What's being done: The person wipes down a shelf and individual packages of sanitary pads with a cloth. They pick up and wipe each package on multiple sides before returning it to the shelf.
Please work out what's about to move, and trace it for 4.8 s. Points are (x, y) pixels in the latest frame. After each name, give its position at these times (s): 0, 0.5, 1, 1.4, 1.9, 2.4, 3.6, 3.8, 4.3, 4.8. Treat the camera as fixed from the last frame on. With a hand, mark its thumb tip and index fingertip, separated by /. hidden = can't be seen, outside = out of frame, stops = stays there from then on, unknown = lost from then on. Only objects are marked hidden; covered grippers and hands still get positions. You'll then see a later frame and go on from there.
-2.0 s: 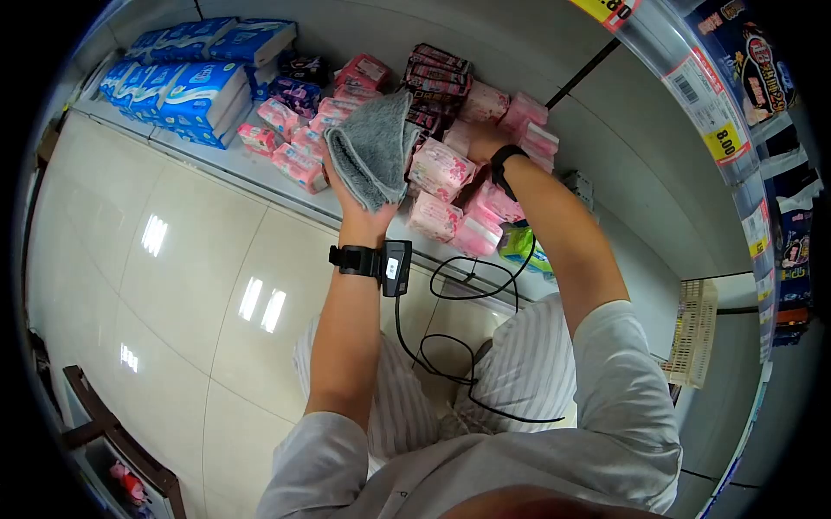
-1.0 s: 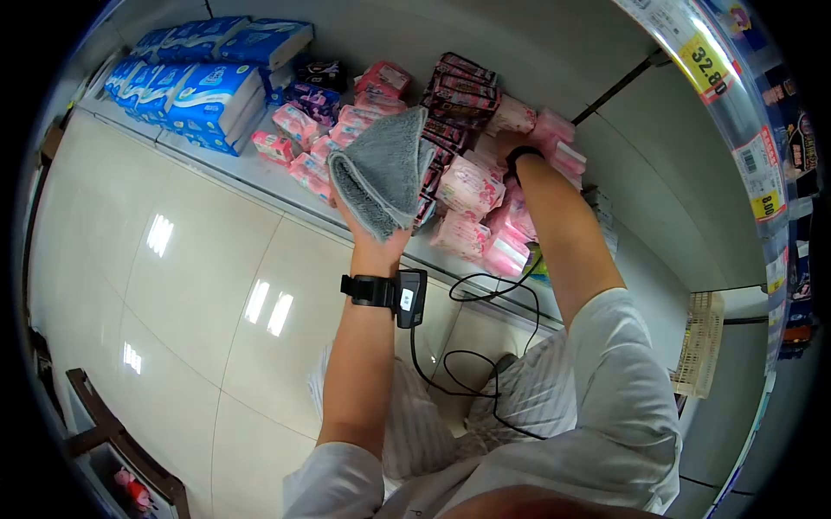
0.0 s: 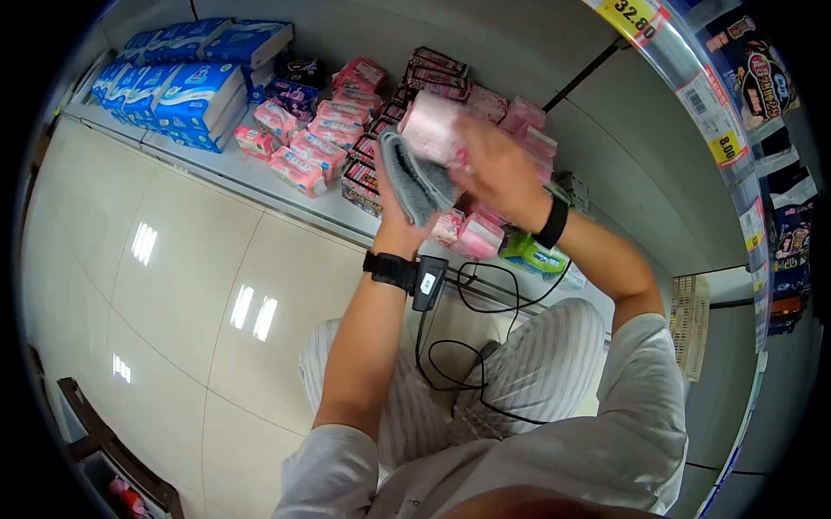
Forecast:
gray folded cloth: (414, 178) (382, 180) (387, 191) (383, 171) (373, 154) (359, 150) (363, 153) (370, 152) (367, 152) (384, 157)
pale pink floral pad pack: (435, 128) (434, 154) (428, 158) (435, 152) (483, 125) (463, 132) (456, 141) (455, 144) (463, 137) (463, 137)
left hand: (371, 138)/(422, 131) (413, 162)/(418, 135) (419, 165)/(423, 141) (355, 144)/(407, 120) (327, 148)/(370, 118) (314, 147)/(352, 120) (321, 148)/(360, 126) (323, 148)/(364, 124) (320, 147)/(361, 122) (341, 146)/(377, 127)
right hand: (456, 163)/(462, 124) (469, 146)/(451, 144) (470, 130)/(434, 175) (456, 142)/(454, 147) (481, 134)/(498, 113) (459, 139)/(478, 123) (464, 136)/(466, 125) (464, 135)/(463, 130) (482, 106)/(492, 86) (475, 111)/(496, 96)

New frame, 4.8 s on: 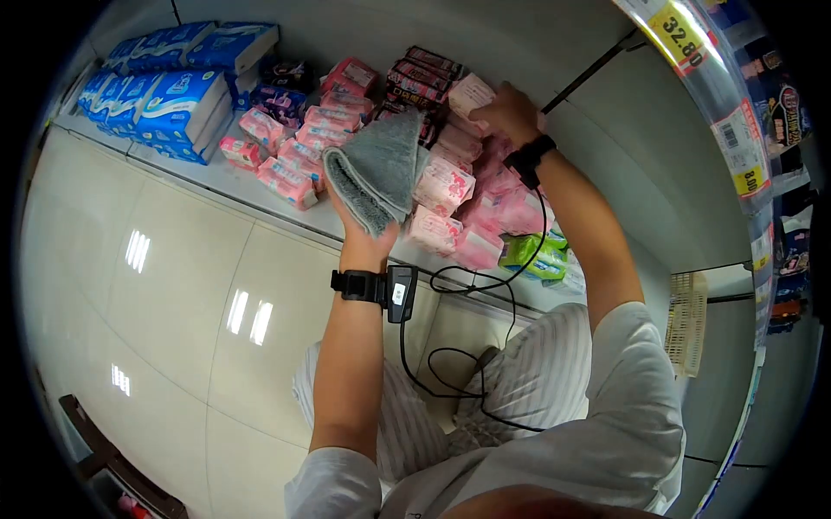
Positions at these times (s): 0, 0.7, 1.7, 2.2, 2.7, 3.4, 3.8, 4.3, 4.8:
gray folded cloth: (377, 170) (412, 131) (358, 159) (337, 163) (338, 165) (388, 215) (401, 158) (397, 173) (354, 163)
pale pink floral pad pack: (473, 100) (393, 216) (463, 144) stops
pale pink floral pad pack: hidden hidden hidden hidden (463, 105) (418, 188) (461, 213) (474, 105) (475, 103)
left hand: (330, 159)/(368, 137) (389, 181)/(408, 172) (373, 192)/(348, 164) (305, 188)/(332, 166) (304, 185)/(331, 159) (445, 194)/(423, 155) (438, 182)/(441, 150) (350, 175)/(384, 139) (313, 171)/(350, 136)
right hand: (471, 115)/(494, 99) (417, 192)/(402, 202) (468, 111)/(484, 118) (469, 116)/(473, 109) (467, 116)/(481, 107) (446, 206)/(441, 148) (476, 165)/(447, 187) (492, 101)/(498, 99) (477, 108)/(493, 96)

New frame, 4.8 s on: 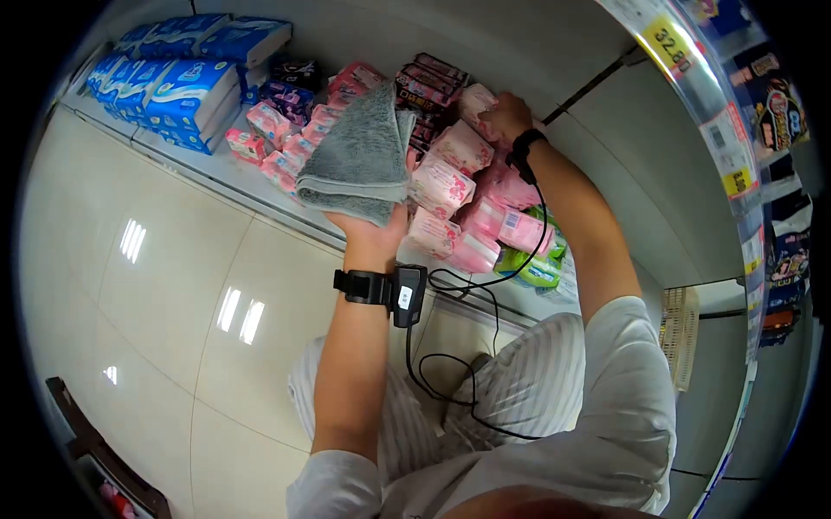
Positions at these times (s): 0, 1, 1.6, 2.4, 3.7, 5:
gray folded cloth: (360, 157) (354, 155) (356, 158) (356, 162) (366, 167) (384, 168)
pale pink floral pad pack: (478, 109) (479, 128) hidden hidden (479, 113) (479, 113)
pink pad pack with white stripe: (514, 227) (514, 227) (514, 227) (514, 227) hidden (508, 202)
left hand: (320, 161)/(357, 130) (318, 157)/(355, 130) (318, 160)/(356, 128) (313, 162)/(353, 129) (322, 161)/(364, 126) (341, 161)/(384, 128)
right hand: (480, 115)/(496, 104) (466, 127)/(469, 125) (450, 128)/(460, 117) (441, 195)/(441, 154) (466, 234)/(467, 199) (502, 216)/(517, 170)

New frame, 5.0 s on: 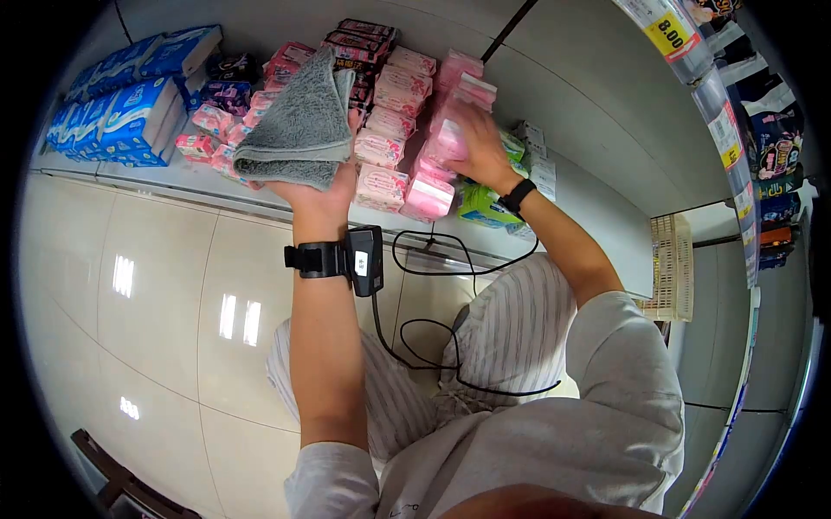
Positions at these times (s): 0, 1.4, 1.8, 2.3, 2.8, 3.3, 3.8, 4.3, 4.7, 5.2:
gray folded cloth: (299, 127) (300, 126) (307, 127) (305, 126) (302, 126) (307, 120) (275, 120) (204, 170) (195, 142) (209, 132)
black and pink pad pack: hidden hidden hidden hidden hidden hidden (351, 157) (351, 157) (305, 154) (281, 124)
left hand: (254, 130)/(293, 90) (258, 130)/(297, 95) (263, 130)/(306, 94) (262, 131)/(303, 95) (261, 131)/(300, 97) (265, 127)/(302, 92) (233, 125)/(257, 76) (162, 177)/(190, 106) (172, 160)/(193, 116) (182, 152)/(210, 120)
right hand: (448, 156)/(451, 105) (457, 95)/(449, 95) (456, 94)/(446, 96) (457, 95)/(449, 99) (478, 65)/(476, 76) (463, 72)/(469, 61) (505, 54)/(515, 47) (351, 123)/(358, 105) (330, 165)/(333, 136) (300, 138)/(318, 99)

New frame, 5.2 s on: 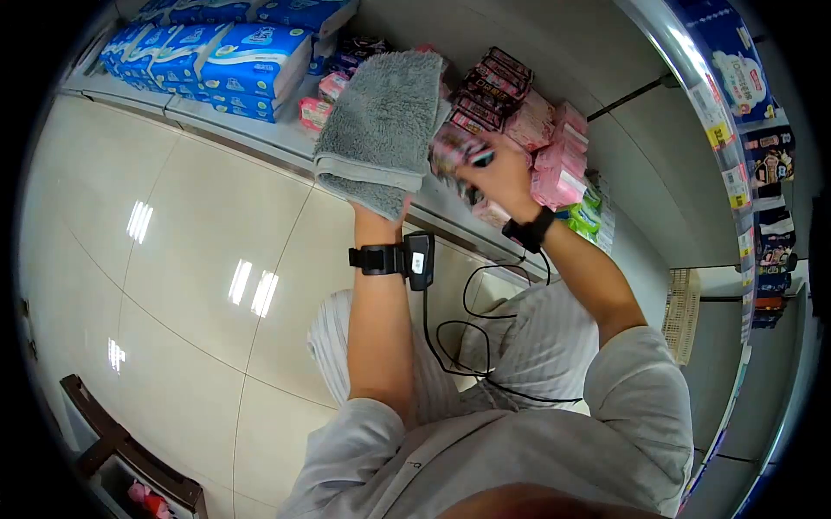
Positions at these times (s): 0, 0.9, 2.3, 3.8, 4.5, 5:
gray folded cloth: (378, 130) (339, 217) (364, 142) (385, 163) (340, 166) (356, 166)
black and pink pad pack: (461, 152) (396, 152) (458, 170) hidden (471, 172) (471, 172)
black and pink pad pack: (468, 150) (468, 150) (468, 150) (468, 150) (454, 137) (451, 135)
left hand: (345, 142)/(375, 115) (325, 174)/(357, 136) (331, 154)/(359, 123) (421, 167)/(408, 139) (378, 174)/(353, 150) (389, 172)/(368, 149)
right hand: (465, 167)/(486, 134) (444, 146)/(419, 139) (462, 184)/(470, 152) (447, 173)/(448, 126) (470, 153)/(480, 133) (466, 154)/(475, 134)

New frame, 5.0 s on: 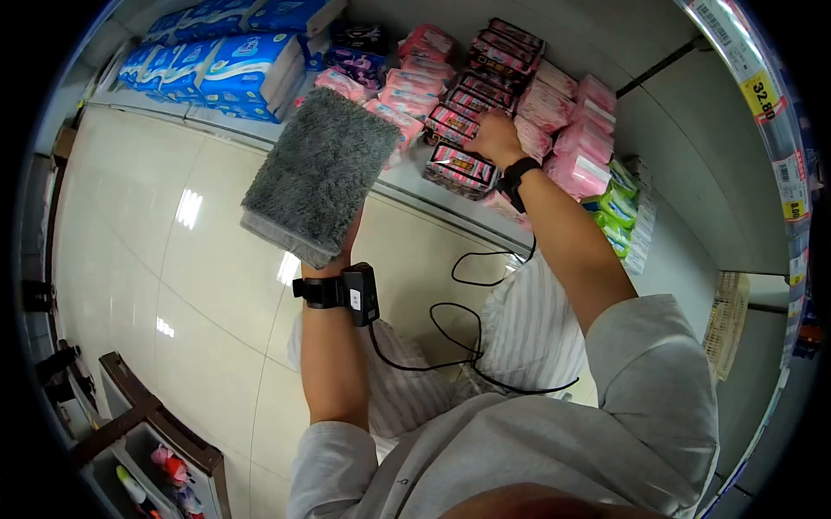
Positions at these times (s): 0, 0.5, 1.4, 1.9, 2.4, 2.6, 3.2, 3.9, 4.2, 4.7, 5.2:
gray folded cloth: (319, 175) (335, 200) (312, 180) (287, 183) (323, 165) (309, 163) (307, 166) stops
black and pink pad pack: (460, 170) (460, 170) (460, 170) (460, 170) (460, 170) (460, 170) (460, 170) (455, 169) (441, 163) (432, 155) (439, 158)
black and pink pad pack: (452, 126) (357, 144) (407, 145) (350, 143) (430, 60) (461, 91) (453, 128) (445, 127) stops
left hand: (354, 177)/(332, 156) (323, 176)/(339, 147) (288, 173)/(328, 133) (266, 169)/(304, 126) (367, 143)/(346, 122) (351, 146)/(330, 128) (346, 155)/(329, 133) (341, 160)/(322, 135) stops
right hand: (469, 145)/(480, 122) (395, 159)/(388, 106) (421, 98)/(412, 106) (371, 214)/(359, 212) (432, 88)/(465, 48) (462, 102)/(489, 74) (466, 139)/(485, 117) (468, 163)/(475, 138) (452, 166)/(455, 152) (445, 166)/(452, 109) (441, 170)/(453, 116)

